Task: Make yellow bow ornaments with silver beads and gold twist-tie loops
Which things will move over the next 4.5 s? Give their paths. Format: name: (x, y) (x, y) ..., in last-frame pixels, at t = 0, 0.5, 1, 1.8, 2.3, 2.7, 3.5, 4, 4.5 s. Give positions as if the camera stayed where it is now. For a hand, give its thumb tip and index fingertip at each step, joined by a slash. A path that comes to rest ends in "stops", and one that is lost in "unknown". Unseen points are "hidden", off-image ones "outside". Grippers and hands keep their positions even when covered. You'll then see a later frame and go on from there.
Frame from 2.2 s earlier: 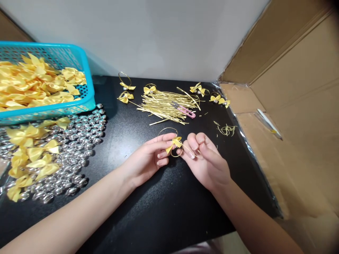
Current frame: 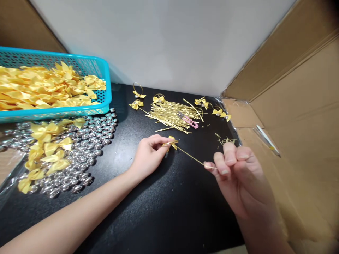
yellow ribbon bow: (172, 143) (172, 142) (169, 140) (169, 140) (175, 148) (185, 156) (179, 155) (178, 153) (174, 152)
gold twist tie: (190, 155) (193, 163) (179, 182) (185, 182) (193, 165) (187, 167) (194, 162) (208, 165) (205, 164)
left hand: (172, 145)/(176, 143) (173, 144)/(175, 143) (168, 142)/(172, 140) (167, 141)/(168, 139) (177, 147)/(177, 144) (185, 158)/(183, 153) (178, 153)/(174, 153) (176, 153)/(185, 152) (174, 155)/(177, 154)
right hand: (239, 164)/(243, 166) (240, 157)/(246, 159) (208, 209)/(212, 208) (216, 211)/(216, 209) (215, 160)/(215, 164) (186, 158)/(187, 156) (223, 149)/(224, 154) (279, 152)/(285, 159) (272, 156)/(283, 171)

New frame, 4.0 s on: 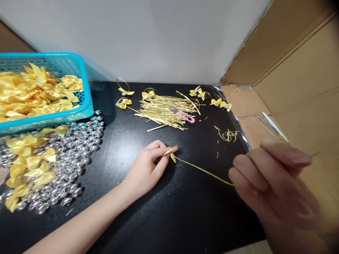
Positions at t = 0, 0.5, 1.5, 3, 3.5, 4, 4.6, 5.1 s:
yellow ribbon bow: (172, 154) (169, 153) (167, 147) (177, 156) stops
gold twist tie: (202, 170) (199, 168) (180, 167) (175, 162) (174, 152) stops
left hand: (169, 154)/(180, 151) (168, 156)/(172, 154) (166, 150)/(170, 143) (176, 161)/(177, 151) (175, 159)/(176, 154) (176, 161)/(177, 156) (176, 164)/(178, 159) (178, 163)/(176, 159)
right hand: (295, 160)/(306, 172) (284, 166)/(301, 187) (212, 158)/(208, 166) (181, 167)/(180, 173) (184, 163)/(183, 169) (184, 165)/(183, 170) (187, 163)/(185, 168) unknown

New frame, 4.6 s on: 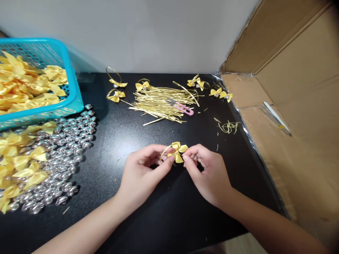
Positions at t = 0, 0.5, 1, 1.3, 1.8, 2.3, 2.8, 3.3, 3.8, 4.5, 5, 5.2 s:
left hand: (175, 159)/(175, 154) (176, 157)/(173, 154) (177, 158)/(173, 157) (175, 156)/(173, 156) (174, 155)/(170, 153) (175, 155)/(169, 152) (174, 154)/(170, 152) (175, 157)/(171, 155) (175, 158)/(171, 156) (174, 157)/(171, 155) (175, 159)/(170, 159) (175, 158)/(168, 159)

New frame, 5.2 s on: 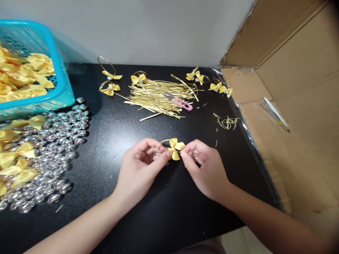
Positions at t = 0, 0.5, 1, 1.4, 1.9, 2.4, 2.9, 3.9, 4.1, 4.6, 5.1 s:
right hand: (183, 154)/(183, 160) (183, 154)/(185, 160) (186, 155)/(187, 162) (188, 156)/(187, 162) (180, 154)/(183, 159) (180, 154)/(183, 158) (183, 155)/(185, 160) (181, 155)/(183, 159) (182, 154)/(184, 159) (181, 155)/(183, 159) (177, 159)/(181, 160)

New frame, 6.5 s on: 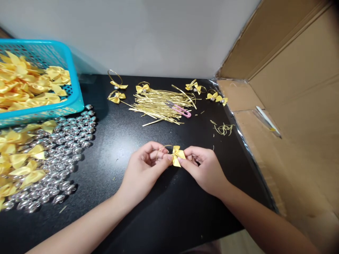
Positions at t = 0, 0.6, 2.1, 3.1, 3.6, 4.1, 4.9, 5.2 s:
gold twist tie: (171, 147) (172, 161) (187, 158) (181, 157) (178, 163) (174, 164) (186, 153) (181, 158)
left hand: (174, 157)/(166, 154) (171, 164)/(171, 151) (172, 158)/(165, 147) (171, 153)/(160, 141) (171, 153)/(159, 142) (172, 153)/(160, 143) (172, 154)/(161, 144) (170, 154)/(165, 148)
right hand: (179, 160)/(182, 166) (178, 158)/(174, 159) (207, 154)/(206, 159) (187, 161)/(182, 150) (194, 165)/(189, 150) (185, 178)/(182, 161) (209, 150)/(205, 152) (203, 156)/(197, 152)

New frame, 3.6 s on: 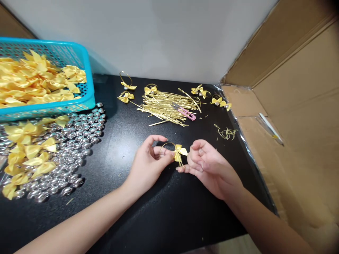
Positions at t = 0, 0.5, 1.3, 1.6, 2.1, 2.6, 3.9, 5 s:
yellow ribbon bow: (180, 153) (180, 154) (180, 153) (179, 152) (182, 155) (185, 157) (181, 160) (183, 159)
gold twist tie: (184, 162) (180, 163) (192, 153) (187, 158) (185, 162) (177, 154) (180, 151) (183, 164)
left hand: (176, 153)/(165, 142) (178, 153)/(166, 143) (177, 154)/(167, 144) (175, 154)/(170, 148) (177, 155)/(176, 157) (183, 164)/(182, 163) (182, 162)/(176, 158) (180, 162)/(180, 160)
right hand: (201, 164)/(195, 150) (191, 176)/(188, 160) (215, 151)/(211, 153) (209, 156)/(204, 152) (203, 161)/(205, 159) (201, 165)/(202, 163) (182, 160)/(185, 162) (181, 161)/(184, 155)

